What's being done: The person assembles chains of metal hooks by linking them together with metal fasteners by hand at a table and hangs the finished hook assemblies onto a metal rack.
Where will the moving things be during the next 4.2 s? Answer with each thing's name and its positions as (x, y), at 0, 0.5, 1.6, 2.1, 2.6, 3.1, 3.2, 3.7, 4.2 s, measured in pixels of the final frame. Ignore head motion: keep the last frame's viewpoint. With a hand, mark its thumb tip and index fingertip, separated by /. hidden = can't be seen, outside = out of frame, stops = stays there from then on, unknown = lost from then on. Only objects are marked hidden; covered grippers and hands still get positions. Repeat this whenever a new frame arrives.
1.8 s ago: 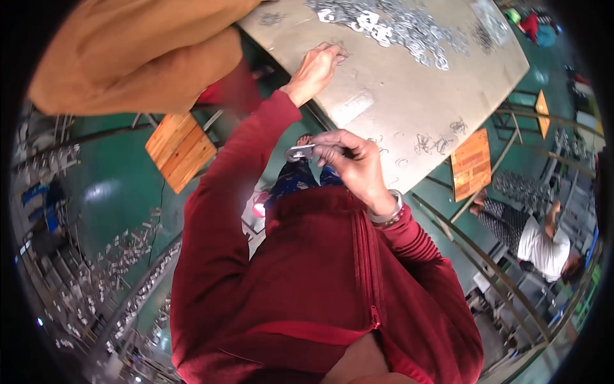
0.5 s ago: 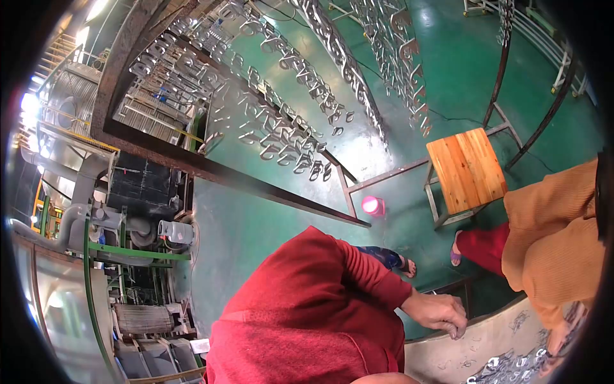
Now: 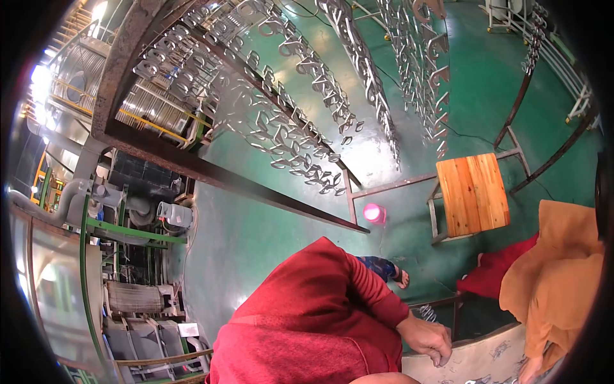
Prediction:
chain of linked metal hooks: (427, 313) (424, 314) outside outside outside outside outside outside outside
left hand: (436, 368)/(435, 365) (425, 375)/(425, 374) outside outside (457, 380)/(456, 381) (457, 380)/(459, 380) (457, 382)/(460, 379) outside outside
right hand: (477, 353)/(477, 352) (470, 356)/(467, 357) outside outside outside outside outside outside outside

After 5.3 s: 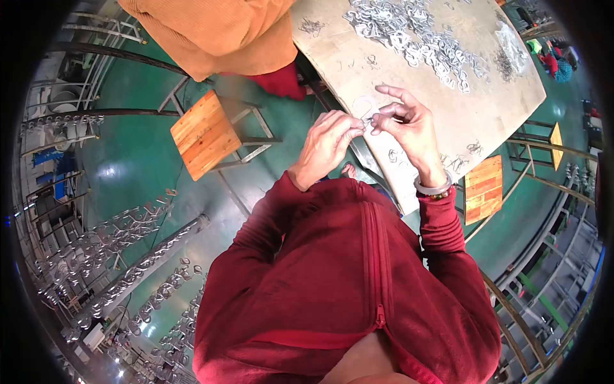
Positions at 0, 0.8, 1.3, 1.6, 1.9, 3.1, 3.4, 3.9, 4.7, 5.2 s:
chain of linked metal hooks: (366, 126) (325, 111) (312, 106) (305, 119) (292, 118) (193, 167) (225, 205) (198, 238) (161, 354) hidden
flat silver metal hook: (366, 108) (327, 105) (315, 86) hidden hidden hidden hidden hidden hidden hidden
flat silver metal hook: hidden hidden hidden hidden hidden hidden (395, 46) (223, 103) (159, 150) (145, 144)
left hand: (353, 129)/(356, 126) (334, 65)/(338, 62) (304, 59)/(303, 53) (298, 86)/(293, 79) (256, 78)/(257, 71) (52, 197)/(43, 194) (95, 194)/(85, 181) (148, 215)/(145, 211) (110, 368)/(106, 366) (101, 370)/(102, 377)
right hand: (377, 121)/(378, 91) (342, 110)/(336, 99) (333, 84)/(330, 76) (312, 85)/(306, 73) (361, 53)/(354, 29) (459, 72)/(450, 70) (403, 49)/(395, 41) (247, 102)/(239, 79) (162, 146)/(154, 135) (147, 135)/(140, 131)

